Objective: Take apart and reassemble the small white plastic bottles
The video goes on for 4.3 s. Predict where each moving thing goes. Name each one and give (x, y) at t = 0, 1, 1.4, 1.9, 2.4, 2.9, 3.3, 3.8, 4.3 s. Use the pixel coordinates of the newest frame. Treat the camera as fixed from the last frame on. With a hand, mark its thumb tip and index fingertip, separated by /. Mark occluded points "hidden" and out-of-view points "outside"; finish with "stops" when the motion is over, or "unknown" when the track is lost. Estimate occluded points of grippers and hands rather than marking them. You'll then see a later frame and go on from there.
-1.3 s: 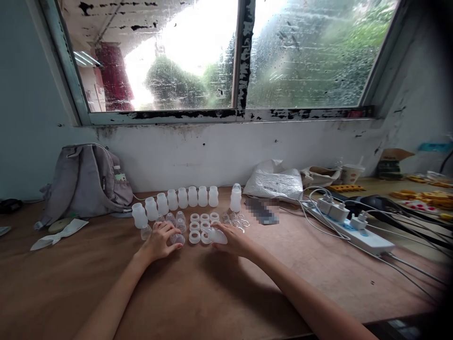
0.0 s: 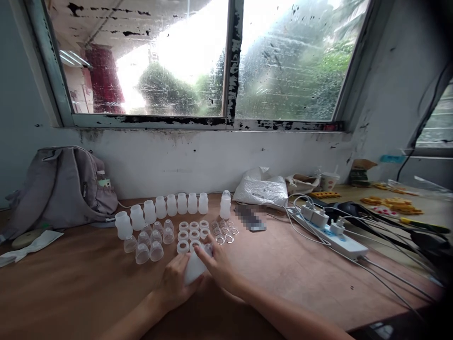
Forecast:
white plastic bottle body: (194, 268) (183, 259) (188, 265) (191, 274) (203, 265) (213, 257) (208, 252) (214, 202) (214, 205)
white screw collar ring: (205, 252) (205, 244) (209, 257) (212, 261) (228, 259) (221, 238) (223, 222) (240, 225) (237, 228)
clear silicone nipple: (209, 247) (211, 241) (216, 254) (219, 257) (231, 251) (225, 232) (227, 219) hidden hidden
left hand: (200, 275)/(197, 260) (189, 243)/(199, 265) (194, 251)/(204, 277) (196, 258)/(205, 271) unknown
right hand: (198, 247)/(200, 247) (206, 258)/(209, 230) (213, 248)/(212, 252) (218, 262)/(216, 242) (230, 253)/(229, 253) (224, 229)/(220, 229) (231, 218)/(228, 213) (238, 223)/(236, 219) (234, 227)/(232, 225)

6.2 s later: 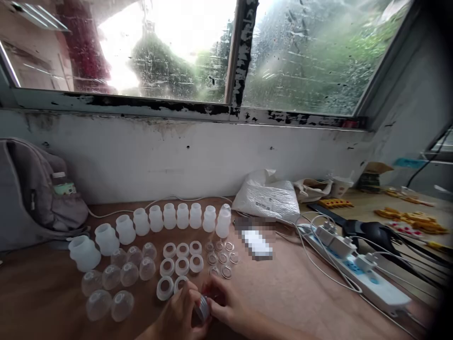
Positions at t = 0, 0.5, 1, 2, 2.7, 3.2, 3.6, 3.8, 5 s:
white plastic bottle body: (223, 225) (223, 225) (223, 225) (223, 225) (223, 225) (223, 225) (225, 225) (204, 255) (192, 303)
clear dome cap: (225, 210) (225, 210) (225, 210) (225, 210) (225, 210) (225, 210) (228, 213) (218, 242) (182, 312)
white screw collar ring: (202, 308) (200, 307) (201, 315) (195, 302) (197, 303) (194, 300) (194, 300) (194, 300) hidden
white screw collar ring: (224, 215) (224, 215) (224, 215) (224, 215) (224, 215) (224, 215) (227, 219) (213, 245) (185, 307)
clear silicone nipple: (206, 304) (204, 301) (205, 307) (242, 268) (239, 268) (240, 273) stops
left hand: (204, 312)/(202, 306) (198, 315)/(204, 305) (201, 315)/(201, 302) (192, 300)/(193, 284) (191, 312)/(201, 293) (190, 304)/(196, 285) (185, 304)/(193, 284) (185, 308)/(186, 283) (176, 320)/(177, 308)
right hand: (204, 301)/(205, 298) (211, 306)/(204, 298) (212, 308)/(198, 302) (246, 270)/(241, 266) (237, 271)/(236, 263) (230, 232)/(234, 215) (220, 218)/(229, 201) (207, 249)/(215, 229) (195, 330)/(188, 291)

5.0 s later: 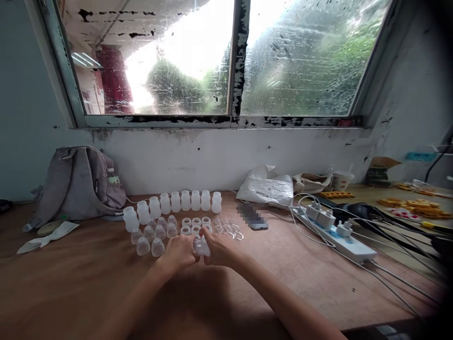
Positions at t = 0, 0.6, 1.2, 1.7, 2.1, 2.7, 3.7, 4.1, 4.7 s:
white plastic bottle body: (204, 247) (207, 248) (212, 239) (213, 235) (199, 253) (188, 270) (193, 253) (190, 250) (198, 261)
clear dome cap: (197, 246) (194, 248) (171, 245) (167, 241) stops
white screw collar ring: (200, 246) (199, 247) (206, 237) (207, 234) (202, 232) (200, 243) (204, 235) (204, 232) (210, 238)
clear silicone nipple: hidden hidden (201, 237) (203, 234) (203, 226) (205, 235) (208, 230) (209, 227) (212, 232)
left hand: (194, 252)/(194, 247) (200, 257)/(201, 240) (174, 251)/(175, 237) (170, 241)/(173, 231) (207, 253)/(205, 240) (188, 255)/(196, 274) (193, 243)/(199, 249) (188, 238)/(198, 245) (198, 258)/(206, 256)
right hand: (207, 258)/(201, 237) (207, 261)/(202, 239) (211, 249)/(208, 230) (207, 243)/(208, 227) (202, 234)/(203, 235) (199, 239)/(199, 238) (211, 223)/(213, 229) (212, 224)/(211, 225) (214, 223)/(210, 222)

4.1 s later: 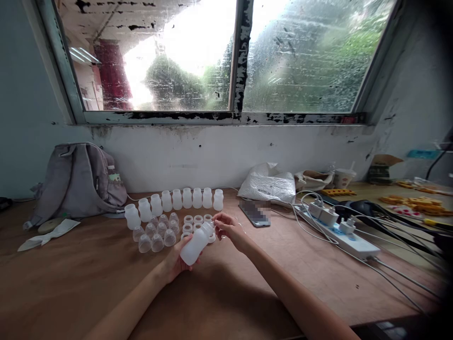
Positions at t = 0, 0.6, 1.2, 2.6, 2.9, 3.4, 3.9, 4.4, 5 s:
white plastic bottle body: (193, 247) (202, 258) (188, 230) (229, 201) stops
white screw collar ring: (207, 230) (213, 236) (206, 254) (204, 257) (202, 250) (201, 249) (197, 253) (196, 253) (190, 254)
clear silicone nipple: (212, 224) (216, 229) (205, 248) (203, 253) (201, 247) (200, 246) (197, 250) hidden hidden
left hand: (192, 235)/(201, 242) (202, 256)/(210, 253) (192, 236)/(193, 232) (206, 259)/(206, 251) (202, 253)/(204, 247) (197, 249)/(203, 245) (193, 249)/(200, 249) (173, 231)/(175, 230) (175, 232)/(175, 233)
right hand: (216, 221)/(215, 222) (217, 220)/(213, 219) (205, 243)/(203, 244) (228, 202)/(233, 193) (212, 236)/(208, 221) (198, 257)/(195, 237) (194, 259)/(194, 241) (195, 263)/(197, 250) (201, 258)/(194, 256)

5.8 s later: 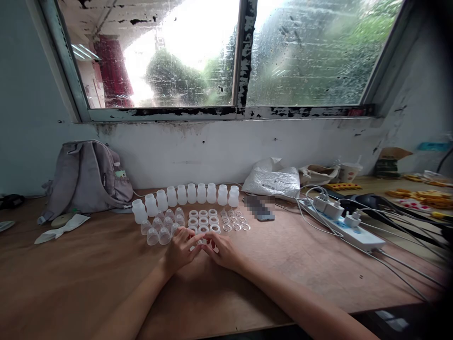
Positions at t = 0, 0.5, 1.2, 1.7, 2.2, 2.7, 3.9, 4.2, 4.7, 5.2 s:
white screw collar ring: (197, 244) (196, 244) (194, 242) (194, 242) (194, 242) (194, 243) (201, 253) (202, 251) (203, 240) (205, 240)
clear silicone nipple: hidden (232, 228) (231, 234) (231, 234) (230, 234) (222, 231) (202, 248) (202, 244) (203, 237) (204, 238)
left hand: (200, 244)/(204, 236) (202, 246)/(205, 239) (177, 221)/(179, 217) (178, 223)/(182, 222) (174, 222)/(177, 220) (196, 249)/(195, 244) (204, 259)/(206, 246) (201, 240)/(202, 243) (200, 234)/(202, 234) (200, 245)/(203, 241)
right hand: (206, 247)/(203, 240) (233, 228)/(231, 228) (231, 218)/(228, 218) (210, 244)/(202, 239) (226, 221)/(225, 221) (220, 234)/(221, 232) (214, 247)/(204, 233) (216, 246)/(206, 238) (211, 243)/(207, 240) (212, 241)/(210, 238)

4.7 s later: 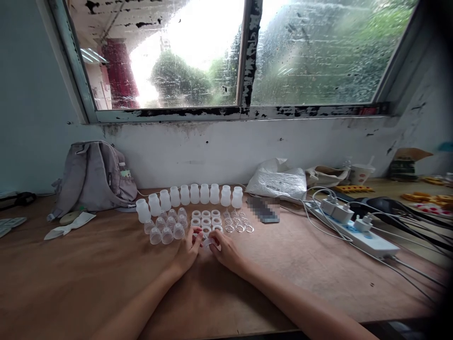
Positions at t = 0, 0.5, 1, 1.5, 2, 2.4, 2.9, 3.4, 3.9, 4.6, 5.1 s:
white plastic bottle body: (143, 212) (143, 212) (143, 212) (143, 212) (143, 212) (143, 212) (143, 212) (142, 209) (143, 211) (204, 236) (195, 242)
white screw collar ring: (205, 241) (207, 241) (207, 244) (208, 244) (208, 244) (211, 240) (210, 239) (211, 238) (211, 240) (216, 228) (211, 232)
clear silicone nipple: (205, 237) (206, 239) (205, 243) (205, 243) (205, 243) (208, 239) (207, 236) (209, 235) (210, 237) (221, 226) (217, 229)
left hand: (202, 234)/(204, 234) (202, 245)/(205, 241) (199, 246)/(204, 242) (198, 246)/(205, 242) (199, 246)/(207, 243) (197, 242)/(206, 237) (183, 227)/(182, 218) (152, 210)/(149, 204) (145, 214)/(139, 211) (204, 242)/(205, 229) (191, 231)/(193, 243)
right hand: (213, 243)/(209, 241) (214, 241)/(212, 239) (213, 243)/(211, 239) (215, 243)/(212, 238) (215, 243)/(213, 239) (216, 240)/(212, 236) (215, 239)/(209, 235) (217, 244)/(209, 235) (211, 244)/(209, 236) (221, 223)/(220, 224) (217, 234)/(212, 225)

